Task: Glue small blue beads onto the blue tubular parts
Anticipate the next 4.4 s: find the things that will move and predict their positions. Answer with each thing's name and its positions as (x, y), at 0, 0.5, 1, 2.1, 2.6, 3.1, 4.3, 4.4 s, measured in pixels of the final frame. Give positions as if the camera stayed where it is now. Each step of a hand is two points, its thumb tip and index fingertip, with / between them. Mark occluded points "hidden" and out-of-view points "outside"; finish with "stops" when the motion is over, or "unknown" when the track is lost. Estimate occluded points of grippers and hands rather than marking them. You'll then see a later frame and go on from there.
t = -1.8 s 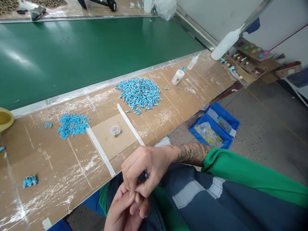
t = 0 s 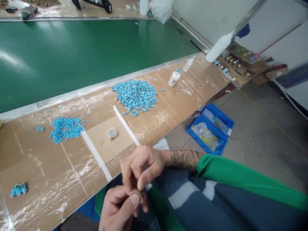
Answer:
left hand: (136, 195)/(137, 212) (131, 192)/(132, 202) (135, 184)/(140, 193) unknown
right hand: (141, 191)/(140, 184) (135, 190)/(134, 196) (141, 166)/(146, 169) (142, 161)/(148, 158) (142, 150)/(146, 153) (135, 134)/(137, 138) (115, 122)/(120, 124) (114, 122)/(120, 124)

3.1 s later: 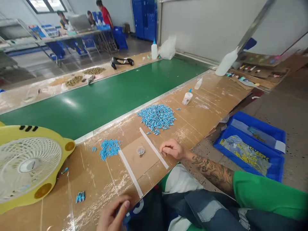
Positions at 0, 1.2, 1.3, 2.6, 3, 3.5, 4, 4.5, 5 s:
thin glue applicator stick: hidden (142, 142) (142, 142) (140, 144) (141, 144) (141, 146) (134, 143) (125, 139) (123, 143)
small blue bead: hidden hidden hidden hidden hidden (108, 153) (118, 150) (122, 150) (123, 152)
left hand: (128, 195)/(129, 194) (109, 154)/(107, 162) (110, 154)/(107, 162) (106, 156)/(107, 161) (102, 153)/(105, 157) (109, 152)/(108, 156) (118, 149)/(119, 152) (121, 149)/(123, 152) (122, 150)/(125, 153)
right hand: (161, 150)/(162, 153) (143, 140)/(147, 141) (143, 140)/(147, 141) (142, 142)/(144, 144) (141, 143)/(143, 144) (141, 146)/(141, 144) (140, 150)/(142, 150) (127, 138)/(129, 141) (123, 142)/(125, 145)

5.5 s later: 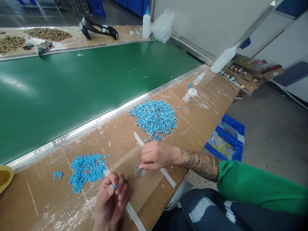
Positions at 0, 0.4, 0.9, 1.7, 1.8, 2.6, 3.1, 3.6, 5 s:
thin glue applicator stick: (140, 168) (140, 161) (141, 151) hidden hidden (130, 175) (137, 171) (143, 168) (146, 162)
small blue bead: (115, 187) (112, 185) (110, 179) (114, 179) (114, 178) (108, 183) outside hidden hidden
blue tubular part: hidden hidden (121, 162) (115, 178) (116, 176) (111, 182) outside hidden hidden
left hand: (113, 186)/(116, 187) (112, 186)/(112, 187) (109, 182)/(111, 180) (113, 181)/(113, 180) (113, 180)/(114, 179) (93, 191)/(91, 182) outside (76, 195)/(78, 193) (79, 192)/(76, 200)
right hand: (139, 168)/(146, 163) (137, 125)/(138, 125) (124, 160)/(120, 159) (119, 181)/(117, 181) (120, 180)/(119, 181) (113, 186)/(112, 182) outside (143, 166)/(141, 166) (148, 159)/(146, 160)

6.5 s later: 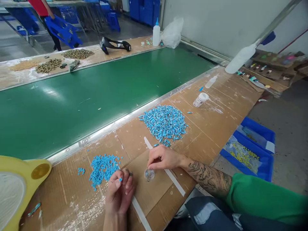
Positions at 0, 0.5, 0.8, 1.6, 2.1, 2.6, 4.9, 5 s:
thin glue applicator stick: (149, 171) (149, 177) (149, 175) (148, 171) (134, 177) (134, 178) hidden hidden
small blue bead: (120, 180) (124, 184) (125, 184) (126, 183) (130, 181) (131, 182) (122, 181) (122, 183)
left hand: (119, 181)/(121, 182) (123, 185)/(125, 185) (125, 184)/(126, 184) (125, 183)/(127, 183) (129, 182)/(131, 183) (130, 182)/(131, 183) (121, 191)/(127, 180) (120, 190)/(125, 182)
right hand: (148, 171)/(149, 170) (149, 177)/(153, 174) (149, 174)/(152, 172) (149, 169)/(152, 168) (138, 177)/(141, 174) (137, 179)/(141, 175) (122, 182)/(125, 175) (122, 182)/(123, 176)

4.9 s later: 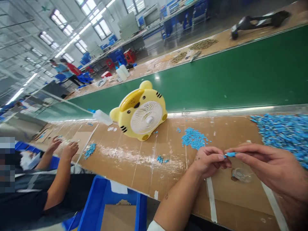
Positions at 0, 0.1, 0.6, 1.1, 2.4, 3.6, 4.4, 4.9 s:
small blue bead: (226, 155) (226, 156) (226, 153) (226, 154) (228, 163) (228, 168) (232, 166) (227, 169)
blue tubular part: (231, 155) (230, 156) (228, 153) (229, 155) (231, 165) (232, 169) (236, 167) (232, 171)
left hand: (227, 160)/(223, 158) (226, 158)/(222, 158) (222, 156)/(219, 156) (220, 156)/(220, 155) (219, 162)/(220, 162) (218, 167)/(216, 164) (227, 166)/(227, 168) (229, 174)/(224, 168)
right hand: (234, 155)/(229, 153) (233, 155)/(229, 153) (238, 155)/(232, 151) (236, 157)/(232, 153) (248, 173)/(243, 173) (254, 174)/(240, 173) (248, 173)/(243, 172) (247, 178)/(235, 174)

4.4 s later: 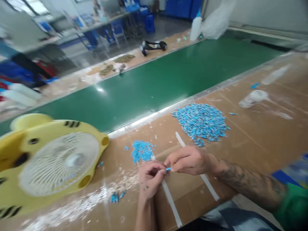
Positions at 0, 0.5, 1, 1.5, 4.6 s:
small blue bead: (167, 169) (161, 179) hidden hidden hidden
blue tubular part: (169, 169) (165, 179) hidden hidden hidden
left hand: (165, 170)/(166, 172) (160, 190)/(162, 177) (107, 216)/(113, 206) (105, 208)/(102, 203) unknown
right hand: (175, 171)/(173, 173) (174, 179)/(168, 180) unknown

